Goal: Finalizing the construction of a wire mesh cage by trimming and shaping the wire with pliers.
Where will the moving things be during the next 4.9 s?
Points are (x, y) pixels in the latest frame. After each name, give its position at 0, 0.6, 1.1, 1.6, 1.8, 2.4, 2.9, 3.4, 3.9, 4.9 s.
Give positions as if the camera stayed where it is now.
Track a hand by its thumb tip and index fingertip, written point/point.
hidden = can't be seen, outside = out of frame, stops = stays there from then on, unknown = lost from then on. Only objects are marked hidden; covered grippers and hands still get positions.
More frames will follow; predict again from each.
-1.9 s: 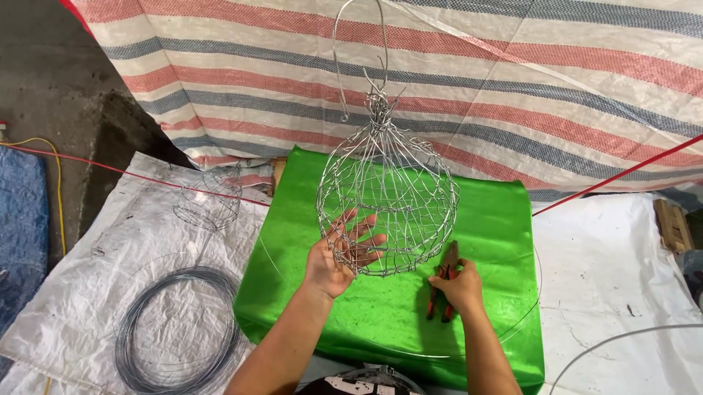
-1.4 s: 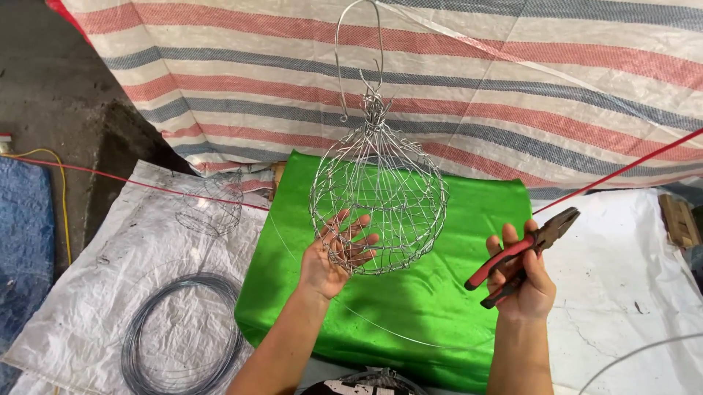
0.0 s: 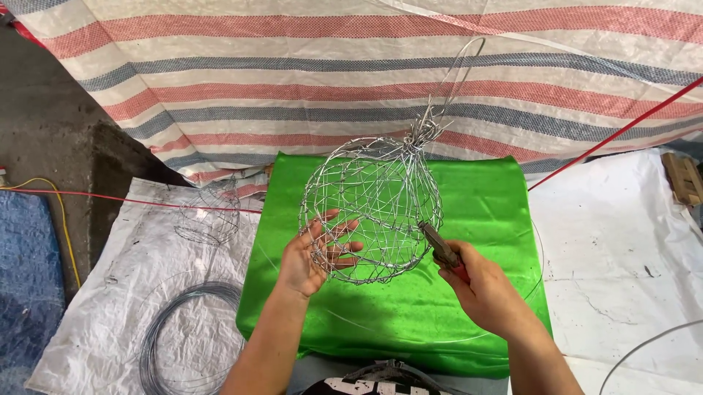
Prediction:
silver wire mesh cage with hook: (373, 203) (373, 203) (374, 205) (362, 198) (369, 202) (379, 209) (345, 180) (337, 177) (332, 178) (348, 189)
red-handled pliers: (446, 255) (445, 255) (444, 257) (442, 257) (447, 260) (466, 277) (484, 275) (409, 333) (416, 293) (405, 281)
left hand: (317, 224)/(335, 210) (315, 224)/(333, 211) (314, 226)/(330, 210) (302, 224)/(312, 206) (306, 224)/(322, 206) (316, 223)/(334, 209) (306, 228)/(307, 205) (311, 233)/(300, 210) (315, 239)/(303, 217) (330, 257)/(320, 238)
right hand: (443, 274)/(442, 247) (431, 281)/(437, 256) (423, 278)/(439, 271) (424, 276)/(435, 272) (435, 279)/(433, 263) (449, 285)/(432, 266) (474, 273)/(462, 253) (410, 360)/(384, 325) (411, 326)/(401, 290) (399, 301)/(386, 278)

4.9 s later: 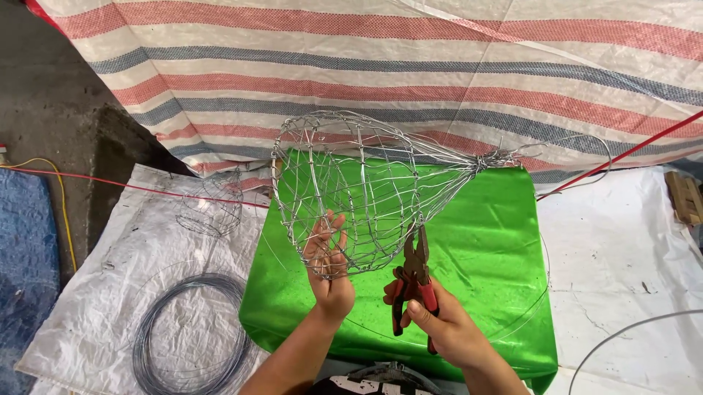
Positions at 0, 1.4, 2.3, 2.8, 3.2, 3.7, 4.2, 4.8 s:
silver wire mesh cage with hook: (362, 187) (363, 205) (354, 195) (366, 199) (349, 189) stops
red-handled pliers: (415, 283) (422, 295) (463, 297) (479, 289) (437, 296) (427, 288) (422, 278) (422, 281)
left hand: (340, 254)/(331, 234) (356, 274)/(343, 262) (346, 261)/(336, 244) (339, 260)/(341, 245) (343, 261)/(322, 236) (337, 258)/(324, 242) (336, 257)/(322, 240) (336, 258)/(325, 247)
right hand: (409, 303)/(395, 279) (413, 314)/(398, 312) (449, 323)/(427, 270) (466, 318)/(448, 269) (435, 323)/(413, 290) (426, 313)/(408, 285) (419, 305)/(410, 282) (420, 305)/(408, 279)

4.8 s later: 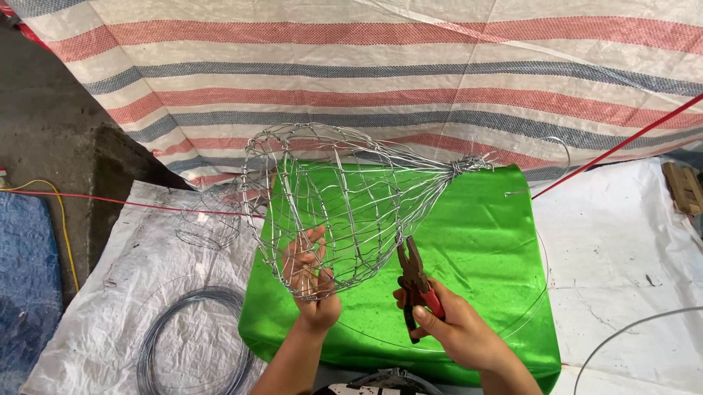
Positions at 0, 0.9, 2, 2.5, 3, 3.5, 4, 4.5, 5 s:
silver wire mesh cage with hook: (335, 200) (351, 203) (355, 214) (341, 206) (366, 206) (360, 209) (365, 212) (341, 201) (357, 202)
red-handled pliers: (416, 286) (414, 297) (416, 304) (430, 298) (432, 294) (417, 284) (417, 280) (432, 291) (404, 304)
left hand: (328, 267)/(317, 257) (323, 270)/(309, 245) (327, 264)/(321, 242) (328, 262)/(316, 241) (328, 247)/(329, 234) (325, 254)/(324, 237) (333, 255)/(329, 240) (316, 246)/(311, 230) (321, 247)/(325, 236)
right hand: (415, 311)/(403, 285) (413, 323)/(400, 307) (415, 328)/(401, 305) (423, 320)/(408, 285) (425, 317)/(413, 282) (414, 310)/(404, 280) (409, 300)/(404, 279) (426, 314)/(417, 284) (405, 331)/(391, 298)

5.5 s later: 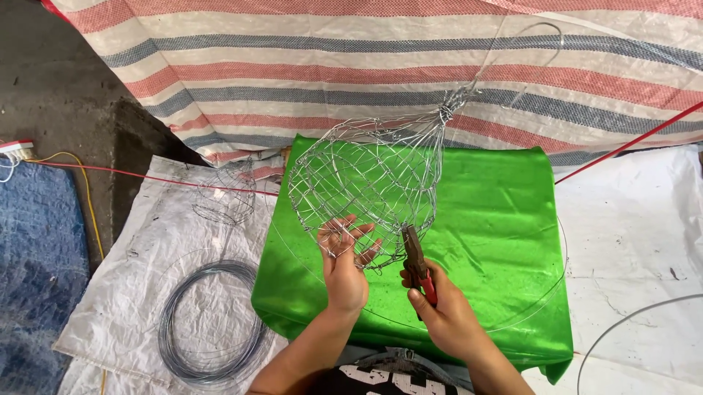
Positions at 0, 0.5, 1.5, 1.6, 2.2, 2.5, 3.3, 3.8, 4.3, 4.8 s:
silver wire mesh cage with hook: (371, 187) (373, 186) (370, 186) (372, 183) (360, 183) (359, 188) (359, 191) (353, 168) (367, 175) (347, 171)
red-handled pliers: (417, 270) (420, 271) (418, 276) (418, 279) (416, 274) (414, 273) (417, 277) (417, 301) (407, 290) (439, 290)
left hand: (347, 236)/(340, 221) (352, 238)/(344, 222) (342, 236)/(337, 220) (340, 234)/(336, 217) (341, 244)/(328, 223) (347, 249)/(332, 228) (355, 256)/(332, 233) (310, 222)/(316, 205) (325, 231)/(327, 216) (309, 220)/(312, 214)
right hand: (412, 294)/(413, 261) (414, 295)/(416, 263) (411, 302)/(405, 271) (416, 307)/(409, 275) (410, 300)/(407, 267) (407, 297)/(404, 270) (398, 294)/(396, 286) (415, 332)/(397, 291) (400, 323)/(378, 270) (426, 319)/(411, 274)

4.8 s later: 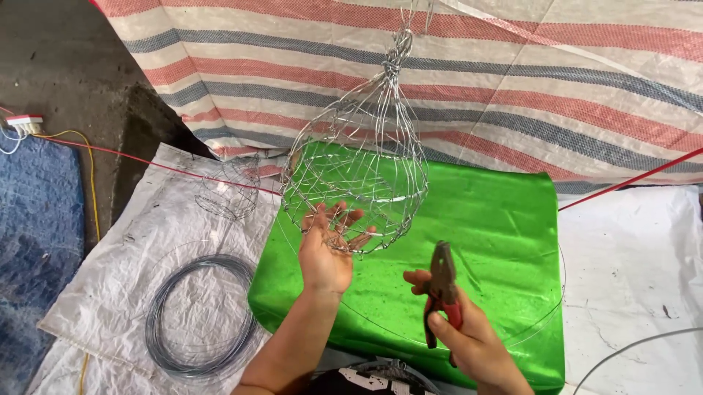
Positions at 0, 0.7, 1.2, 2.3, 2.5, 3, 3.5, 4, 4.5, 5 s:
silver wire mesh cage with hook: (360, 170) (368, 177) (369, 179) (379, 184) (379, 183) (356, 171) (369, 180) (371, 176) (394, 185) (398, 189)
red-handled pliers: (442, 294) (411, 272) (412, 271) (414, 277) (417, 275) (419, 292) (413, 307) (422, 288) (424, 297) (422, 306)
left hand: (318, 214)/(322, 209) (326, 224)/(329, 209) (326, 227)/(330, 208) (325, 225)/(335, 208) (336, 228)/(337, 210) (313, 222)/(319, 208) (318, 227)/(329, 214) (314, 219)/(326, 205) (336, 222)/(352, 216) (348, 231)/(362, 226)
right hand: (427, 321)/(416, 276) (405, 295)/(398, 272) (404, 295)/(397, 272) (392, 299)/(396, 295) (395, 293)/(400, 292) (408, 315)/(398, 285) (394, 333)/(382, 280) (413, 311)/(402, 280) (411, 314)/(412, 260) (409, 322)/(412, 261)

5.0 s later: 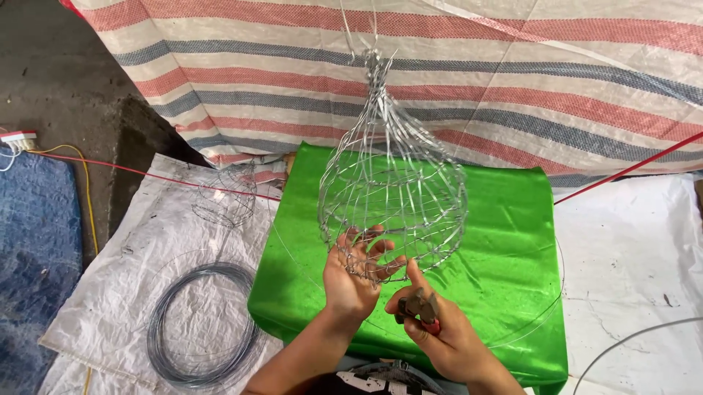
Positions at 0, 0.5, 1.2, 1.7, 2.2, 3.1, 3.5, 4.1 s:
silver wire mesh cage with hook: (391, 193) (387, 183) (373, 178) (389, 187) (388, 189) (374, 181) stops
red-handled pliers: (418, 309) (421, 310) (427, 283) (426, 281) (427, 282) (431, 304) (431, 301) (430, 284)
left hand: (343, 237)/(356, 231) (339, 232)/(355, 224) (323, 225)/(338, 215) (337, 230)/(352, 221) (338, 233)/(351, 222) (326, 225)/(338, 218) (334, 226)/(344, 218) (327, 225)/(341, 217)
right hand: (406, 325)/(406, 265) (406, 326)/(406, 270) (423, 307)/(422, 278) (420, 303)/(421, 277) (417, 304)/(411, 288) (428, 328)/(414, 299) (417, 321)/(414, 264) (421, 307)/(418, 282)

